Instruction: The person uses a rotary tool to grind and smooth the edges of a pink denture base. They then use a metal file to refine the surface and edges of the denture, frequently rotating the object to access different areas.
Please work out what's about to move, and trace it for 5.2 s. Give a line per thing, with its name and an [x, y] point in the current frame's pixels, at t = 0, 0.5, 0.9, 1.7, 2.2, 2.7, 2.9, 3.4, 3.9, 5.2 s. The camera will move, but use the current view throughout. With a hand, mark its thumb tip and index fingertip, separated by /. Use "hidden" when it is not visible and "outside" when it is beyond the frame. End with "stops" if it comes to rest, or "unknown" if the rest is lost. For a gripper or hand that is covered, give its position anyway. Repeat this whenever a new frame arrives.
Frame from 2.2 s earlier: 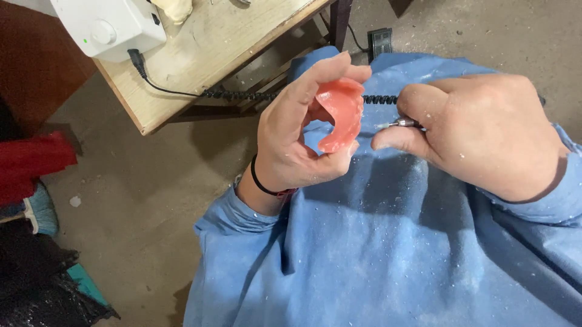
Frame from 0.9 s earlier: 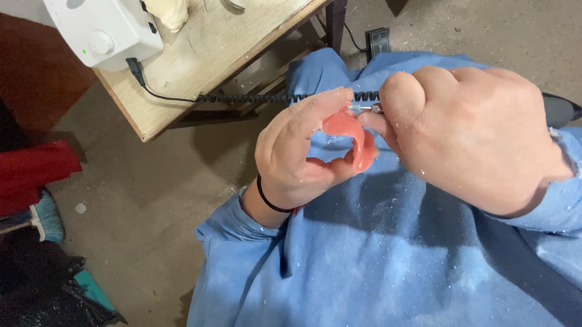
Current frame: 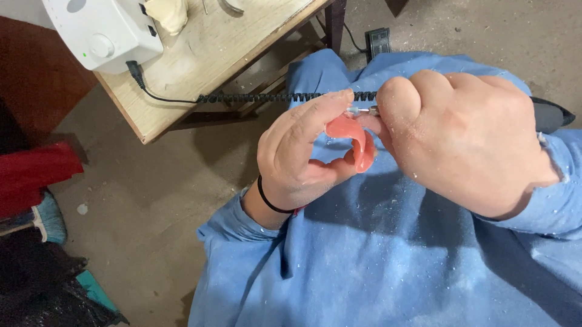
pink denture: [354, 137] [352, 137] [353, 137] [352, 136] [350, 135] [350, 135] [343, 128] [326, 106] [333, 137] [338, 147]
rotary handpiece with coiled cord: [462, 113] [459, 114] [456, 115] [458, 114] [454, 114] [454, 114] [457, 108] [429, 112] [398, 138] [436, 125]
left hand: [364, 137]/[342, 105] [364, 136]/[342, 103] [361, 134]/[342, 103] [364, 136]/[343, 102] [365, 142]/[342, 103] [364, 140]/[341, 102] [358, 146]/[334, 91] [320, 143]/[333, 63] [348, 167]/[316, 110] [353, 166]/[317, 147]
right hand: [356, 114]/[421, 121] [359, 110]/[421, 122] [358, 112]/[419, 122] [356, 111]/[417, 120] [355, 114]/[414, 119] [356, 112]/[414, 118] [370, 108]/[419, 103] [373, 119]/[394, 85] [361, 163]/[400, 135] [364, 149]/[417, 126]

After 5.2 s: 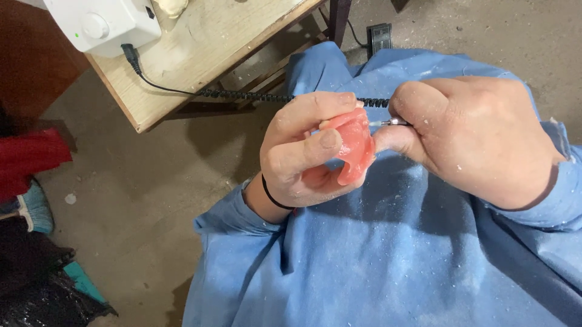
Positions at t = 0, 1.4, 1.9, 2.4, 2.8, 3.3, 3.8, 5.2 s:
pink denture: [353, 144] [360, 127] [301, 66] [205, 43] [202, 45] [202, 45] [213, 68] [418, 167]
rotary handpiece with coiled cord: [450, 124] [419, 93] [431, 67] [383, 62] outside outside outside outside
cream plaster dental cast: [171, 6] [171, 6] [171, 6] [171, 6] [171, 6] [171, 6] outside [423, 144]
left hand: [366, 164]/[336, 143] [372, 135]/[355, 126] [319, 80]/[291, 36] [218, 53]/[205, 37] [155, 9]/outside outside [189, 1]/outside [430, 194]/[436, 139]
right hand: [372, 146]/[428, 125] [412, 96]/[410, 84] [390, 70]/[426, 91] [362, 81]/[374, 69] outside outside [210, 81]/[207, 74] [425, 161]/[463, 157]

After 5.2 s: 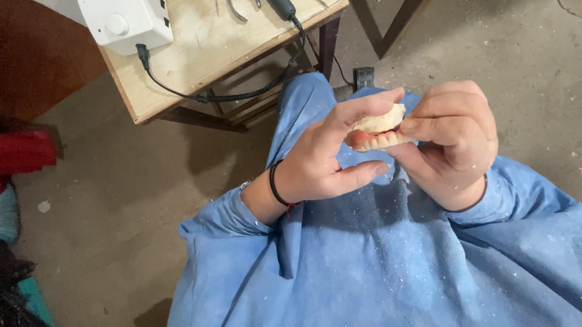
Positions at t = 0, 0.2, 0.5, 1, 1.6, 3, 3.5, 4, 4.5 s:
pink denture: [377, 141] [377, 152] [376, 162] [372, 161] [370, 141] [356, 128] [373, 126] [374, 124] [387, 115]
cream plaster dental cast: [380, 120] [380, 135] [374, 145] [372, 146] [370, 126] [361, 112] [374, 106] stops
left hand: [387, 166]/[386, 108] [373, 171]/[386, 121] [370, 179]/[370, 133] [371, 169]/[363, 133] [372, 125]/[366, 102] [371, 127]/[348, 99] [368, 120]/[361, 87] [374, 126]/[369, 90] [359, 103]/[376, 90]
right hand: [382, 135]/[410, 129] [379, 147]/[407, 135] [385, 177]/[409, 108] [387, 171]/[383, 126] [377, 140]/[380, 111] [378, 119]/[375, 102] [369, 135]/[395, 93] [380, 118]/[388, 91] [365, 124]/[375, 94]

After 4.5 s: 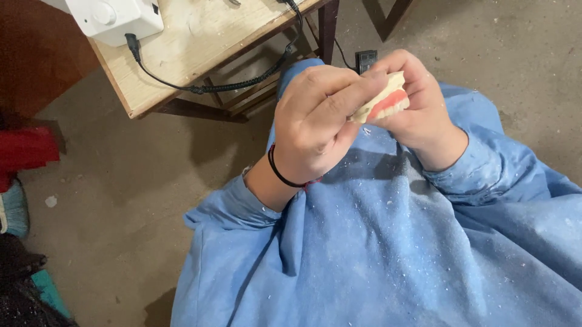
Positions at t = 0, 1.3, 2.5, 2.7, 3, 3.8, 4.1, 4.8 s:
pink denture: [389, 104] [393, 106] [381, 102] [381, 103] [372, 108] [379, 110] [357, 112] [390, 107]
cream plaster dental cast: [380, 95] [368, 91] [383, 82] [384, 82] [380, 88] [382, 91] [375, 100] [399, 86]
left hand: [359, 92]/[377, 78] [378, 137]/[368, 63] [359, 98]/[360, 69] [363, 99]/[362, 71] [384, 136]/[367, 76] [352, 105]/[378, 74] [381, 114]/[387, 87] [372, 117]/[386, 78]
right hand: [366, 114]/[376, 81] [384, 142]/[374, 100] [388, 90]/[410, 63] [389, 92]/[408, 61] [379, 105]/[403, 74] [377, 106]/[397, 75] [373, 104]/[389, 83] [391, 103]/[407, 68]

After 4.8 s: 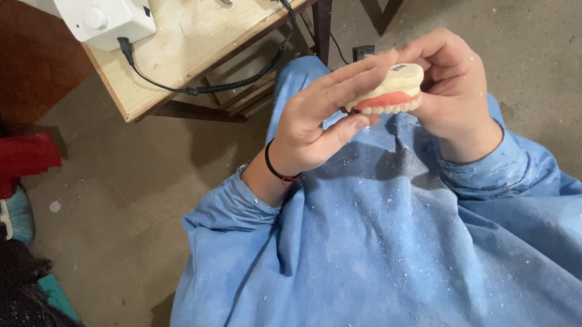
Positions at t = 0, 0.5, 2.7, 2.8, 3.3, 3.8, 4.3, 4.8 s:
pink denture: [387, 103] [386, 103] outside outside [400, 70] [394, 83] [389, 75] [375, 63]
cream plaster dental cast: [395, 82] [393, 84] outside outside [383, 63] [379, 77] [375, 69] [359, 63]
thin metal file: hidden hidden hidden outside [523, 127] [494, 147] [489, 148] [428, 134]
left hand: [368, 114]/[380, 74] [371, 112]/[377, 76] outside outside [397, 69]/[385, 16] [394, 61]/[379, 24] [374, 51]/[375, 17] [385, 48]/[361, 18]
right hand: [388, 99]/[403, 62] [382, 104]/[399, 66] outside outside [456, 121]/[459, 102] [439, 132]/[466, 133] [428, 121]/[448, 124] [408, 119]/[420, 114]

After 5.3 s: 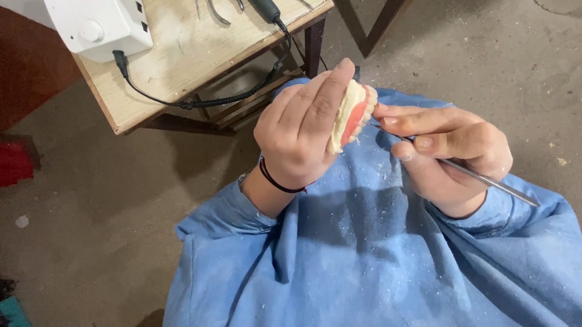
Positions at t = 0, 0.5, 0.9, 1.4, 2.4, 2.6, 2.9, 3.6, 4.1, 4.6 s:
pink denture: [360, 115] [353, 111] [351, 106] [355, 113] [353, 121] [353, 122] [354, 125] [345, 114] [346, 111] [346, 108]
cream plaster dental cast: [346, 111] [341, 110] [335, 104] [342, 109] [338, 117] [340, 117] [341, 120] [331, 113] stops
thin metal file: [452, 164] [417, 175] [430, 139] [447, 156] [446, 170] [449, 167] [449, 173] [408, 174] [436, 154] [393, 173]
left hand: [364, 91]/[347, 68] [337, 100]/[336, 67] [350, 95]/[335, 64] [343, 94]/[339, 67] [339, 103]/[339, 76] [344, 102]/[342, 76] [340, 107]/[343, 77] [343, 116]/[326, 74] [343, 102]/[327, 70] [315, 105]/[324, 69]
right hand: [403, 152]/[422, 151] [378, 142]/[396, 152] [387, 139]/[405, 125] [387, 137]/[411, 142] [396, 155]/[420, 150] [399, 158]/[419, 152] [396, 162]/[416, 159] [371, 145]/[390, 151] [385, 137]/[405, 136] [363, 139]/[377, 145]

